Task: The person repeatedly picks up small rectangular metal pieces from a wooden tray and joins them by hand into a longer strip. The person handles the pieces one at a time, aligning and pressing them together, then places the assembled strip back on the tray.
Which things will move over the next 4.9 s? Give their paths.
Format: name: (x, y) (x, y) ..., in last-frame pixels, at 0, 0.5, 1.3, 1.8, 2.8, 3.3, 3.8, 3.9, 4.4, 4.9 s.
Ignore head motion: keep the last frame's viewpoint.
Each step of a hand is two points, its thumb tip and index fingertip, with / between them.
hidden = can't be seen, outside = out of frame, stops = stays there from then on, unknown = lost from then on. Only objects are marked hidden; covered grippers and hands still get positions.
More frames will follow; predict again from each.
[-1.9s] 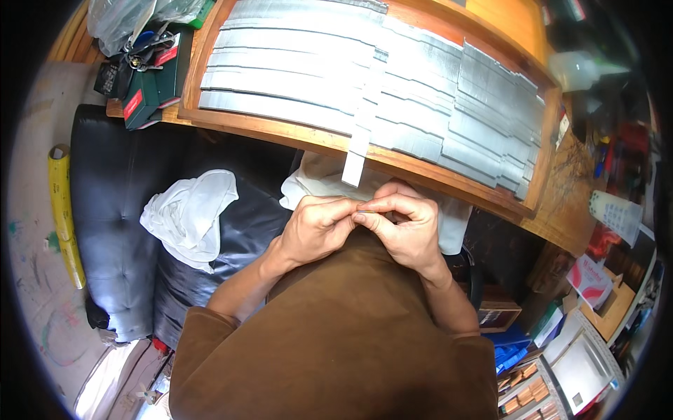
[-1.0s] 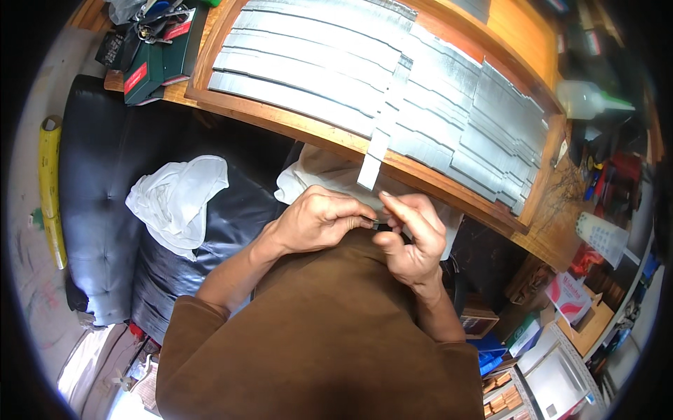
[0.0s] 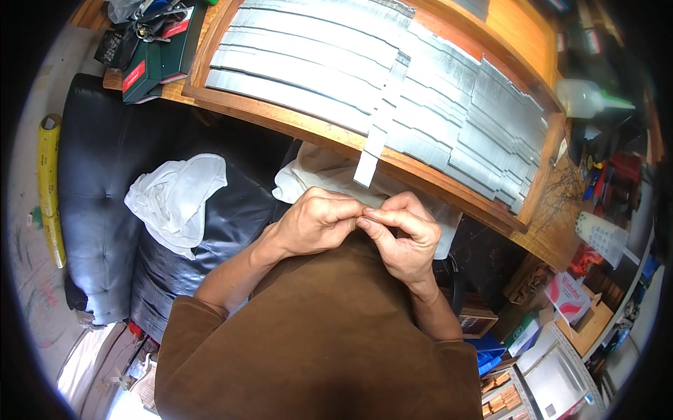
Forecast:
grey metal strip: (361, 216) (366, 216) (366, 217) (368, 217) (373, 217) (381, 221) (428, 267) (447, 282) (458, 247) (381, 241)
right hand: (361, 221)/(365, 211) (364, 221)/(375, 213) (364, 221)/(376, 217) (366, 221)/(377, 218) (422, 230)/(429, 228) (458, 240)/(463, 239) (429, 266)/(446, 262) (447, 272)/(466, 272) (460, 239)/(481, 234) (398, 209)/(390, 204)

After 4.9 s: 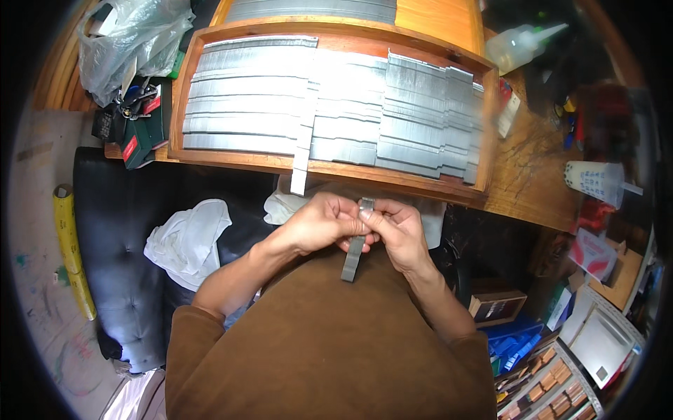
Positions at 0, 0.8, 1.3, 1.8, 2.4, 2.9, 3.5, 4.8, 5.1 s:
grey metal strip: (356, 241) (340, 222) (333, 228) (334, 229) (334, 230) (332, 229) (332, 228) (339, 226) (341, 226)
left hand: (370, 223)/(372, 229) (342, 226)/(349, 217) (340, 234)/(345, 225) (341, 233)/(347, 223) (338, 233)/(349, 221) (339, 234)/(349, 222) (335, 234)/(344, 225) (341, 233)/(345, 221) (341, 233)/(348, 219)
right hand: (365, 210)/(358, 208) (333, 232)/(334, 211) (335, 232)/(335, 221) (337, 233)/(338, 223) (337, 234)/(336, 225) (335, 234)/(338, 224) (335, 232)/(338, 223) (340, 230)/(347, 224) (341, 228)/(349, 222)

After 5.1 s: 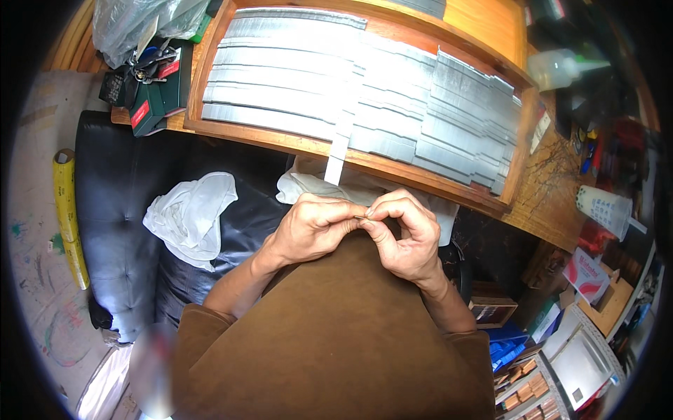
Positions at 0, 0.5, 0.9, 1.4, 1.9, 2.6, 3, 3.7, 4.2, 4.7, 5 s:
grey metal strip: (363, 218) (358, 217) (364, 217) (367, 214) (445, 240) (543, 246) (405, 247) (367, 221) (349, 220) stops
left hand: (361, 225)/(370, 212) (361, 222)/(369, 208) (365, 222)/(371, 210) (362, 216)/(372, 206) (433, 238)/(443, 228) (527, 246)/(526, 245) (422, 229)/(422, 234) (370, 223)/(376, 217) (354, 221)/(362, 215) stops
right hand: (364, 220)/(373, 216) (362, 219)/(371, 214) (366, 219)/(375, 214) (459, 226)/(464, 225) (460, 240)/(467, 236) (541, 245)/(550, 244) (421, 213)/(414, 211) (371, 225)/(374, 212) (355, 224)/(353, 213) (357, 225)/(357, 215) (358, 227)/(359, 216)

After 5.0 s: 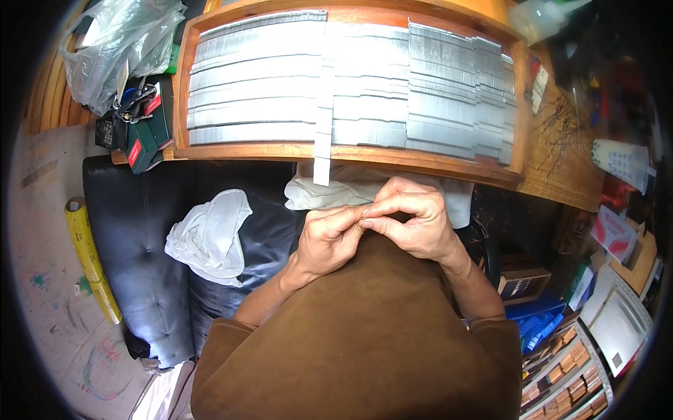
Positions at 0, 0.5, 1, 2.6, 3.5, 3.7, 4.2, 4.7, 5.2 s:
grey metal strip: (361, 218) (362, 218) (363, 218) (385, 213) (457, 233) (454, 216) (395, 224) (375, 209) (374, 212)
left hand: (365, 218)/(375, 210) (364, 219)/(375, 206) (365, 219)/(375, 208) (376, 215)/(383, 205) (444, 221)/(468, 205) (438, 203)/(466, 195) (409, 204)/(410, 212) (383, 213)/(385, 205) (380, 215)/(384, 206)
right hand: (367, 223)/(365, 212) (367, 221)/(368, 213) (367, 223)/(370, 214) (393, 215)/(399, 211) (449, 240)/(464, 233) (448, 218)/(465, 209) (407, 191)/(399, 191) (380, 212)/(381, 203) (377, 215)/(380, 206)

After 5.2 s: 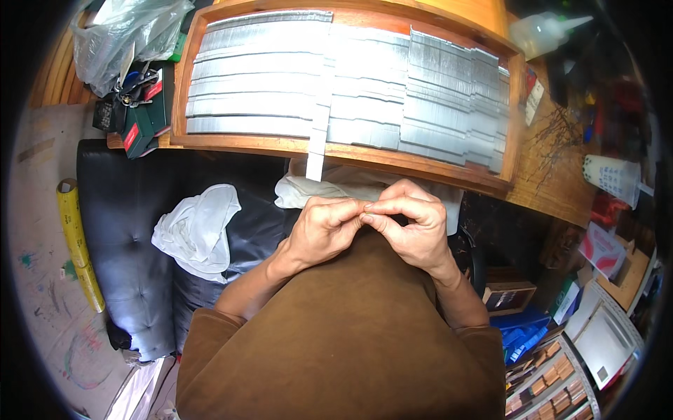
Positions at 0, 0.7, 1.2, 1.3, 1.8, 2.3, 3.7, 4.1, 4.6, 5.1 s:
grey metal strip: (363, 213) (364, 213) (365, 213) (366, 213) (364, 210) (380, 205) (373, 215) (362, 216) stops
left hand: (369, 216)/(374, 208) (368, 218)/(375, 208) (368, 218)/(376, 207) (369, 217)/(377, 206) (370, 216)/(376, 203) (375, 211)/(384, 196) (377, 221)/(385, 212) (369, 220)/(376, 213) stops
right hand: (366, 216)/(369, 206) (367, 217)/(371, 210) (367, 217)/(374, 211) (369, 216)/(375, 210) (369, 212)/(372, 206) (568, 207)/(572, 206) (379, 218)/(381, 206) (366, 219)/(367, 209) (364, 220)/(367, 210) (367, 222)/(372, 214)

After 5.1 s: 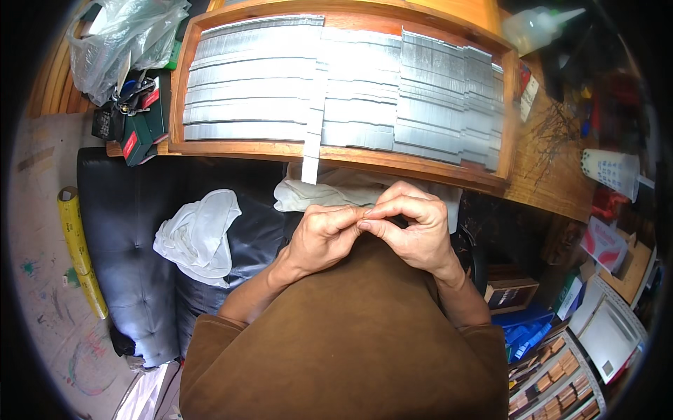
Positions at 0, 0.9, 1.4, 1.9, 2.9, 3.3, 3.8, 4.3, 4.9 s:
grey metal strip: (362, 218) (359, 217) (355, 215) (359, 216) (366, 213) (363, 212) (377, 209) (403, 239) (430, 215)
left hand: (366, 221)/(376, 213) (360, 221)/(367, 213) (361, 220)/(365, 213) (364, 221)/(367, 211) (367, 220)/(371, 207) (368, 219)/(372, 206) (370, 213)/(377, 200) (398, 236)/(416, 219) (414, 217)/(438, 205)
right hand: (365, 224)/(369, 215) (356, 225)/(361, 210) (358, 219)/(359, 209) (360, 220)/(365, 212) (364, 217)/(370, 210) (366, 214)/(369, 208) (566, 199)/(569, 195) (405, 242)/(412, 236) (428, 213)/(442, 205)

